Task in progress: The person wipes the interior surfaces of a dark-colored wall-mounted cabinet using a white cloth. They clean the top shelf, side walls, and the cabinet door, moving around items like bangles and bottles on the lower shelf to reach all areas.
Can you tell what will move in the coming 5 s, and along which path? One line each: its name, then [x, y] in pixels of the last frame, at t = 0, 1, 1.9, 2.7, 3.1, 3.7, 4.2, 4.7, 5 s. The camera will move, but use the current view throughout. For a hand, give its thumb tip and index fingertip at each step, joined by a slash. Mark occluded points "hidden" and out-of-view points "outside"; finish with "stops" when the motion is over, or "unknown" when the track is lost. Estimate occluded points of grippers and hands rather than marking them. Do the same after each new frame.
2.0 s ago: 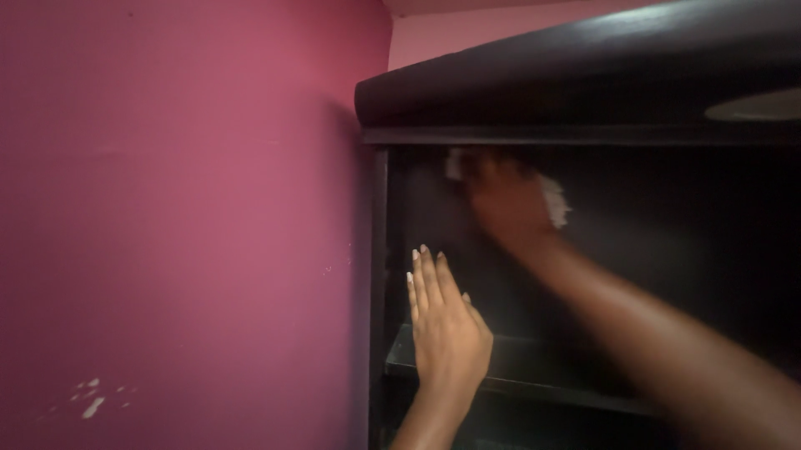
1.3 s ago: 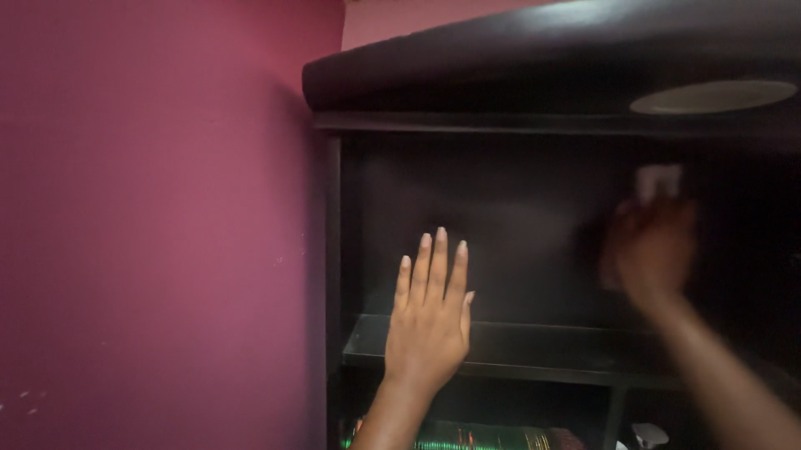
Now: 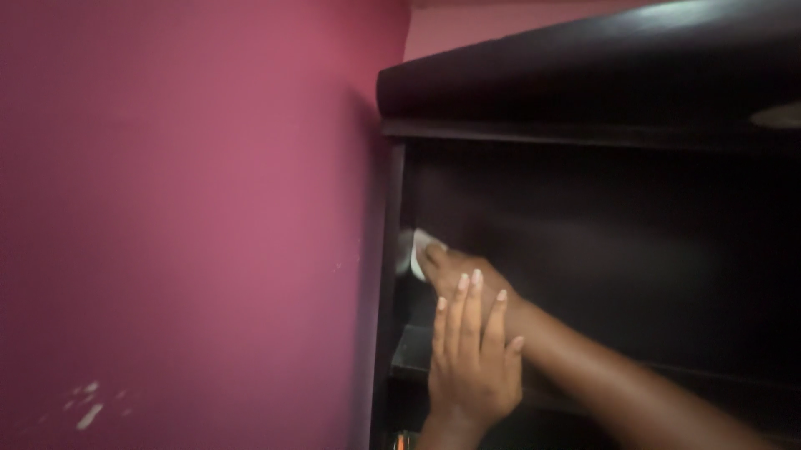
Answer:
white cloth: [425, 252] [423, 370] [569, 338] outside outside outside outside outside outside
left hand: [515, 336]/[497, 292] outside/[506, 369] [541, 313]/[517, 273] [576, 349]/[545, 297] [571, 345]/[537, 299] outside/[620, 377] outside/[613, 380] outside/[618, 388] outside/[617, 392]
right hand: [434, 276]/[426, 250] [420, 386]/[397, 376] [515, 360]/[499, 350] outside/[796, 374] outside outside [789, 396]/[791, 393] outside outside

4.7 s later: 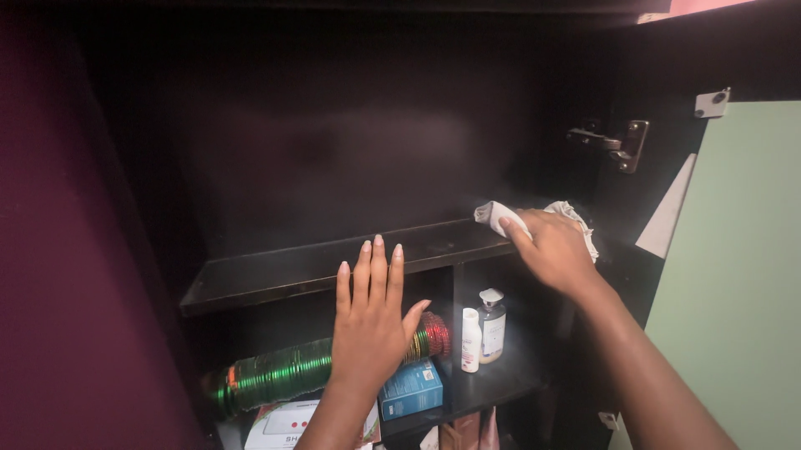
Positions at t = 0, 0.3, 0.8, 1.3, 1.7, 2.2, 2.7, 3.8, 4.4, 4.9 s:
white cloth: [532, 222] [532, 224] [530, 224] [533, 226] [536, 229] [466, 324] [550, 263] [626, 305] [523, 101] [545, 81]
right hand: [508, 223]/[514, 222] [508, 222]/[516, 223] [507, 223]/[516, 223] [512, 231]/[518, 226] [521, 238]/[529, 232] [481, 343]/[482, 327] [552, 287]/[558, 260] [559, 240]/[561, 236] [524, 117]/[525, 94] [527, 82]/[529, 53]

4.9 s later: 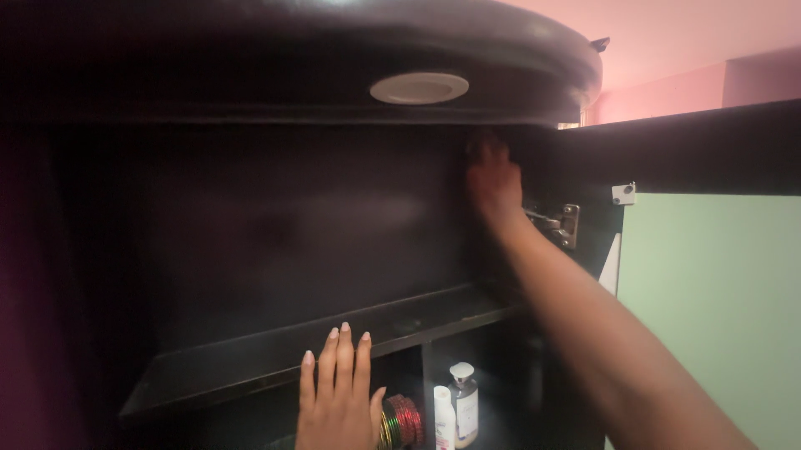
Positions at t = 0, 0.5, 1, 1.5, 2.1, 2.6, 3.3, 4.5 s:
white cloth: [493, 176] [508, 161] [557, 209] [567, 130] [379, 117] [28, 134] [178, 385] [442, 315]
left hand: [385, 393]/[364, 331] [381, 394]/[357, 330] [383, 391]/[363, 327] [381, 401]/[354, 335] [302, 305]/[201, 223] [134, 322]/outside outside [295, 408]/[248, 364]
right hand: [478, 173]/[478, 151] [482, 208]/[477, 197] [508, 221]/[519, 211] [572, 170]/[572, 118] [395, 159]/[387, 104] outside outside [446, 328]/[443, 305]

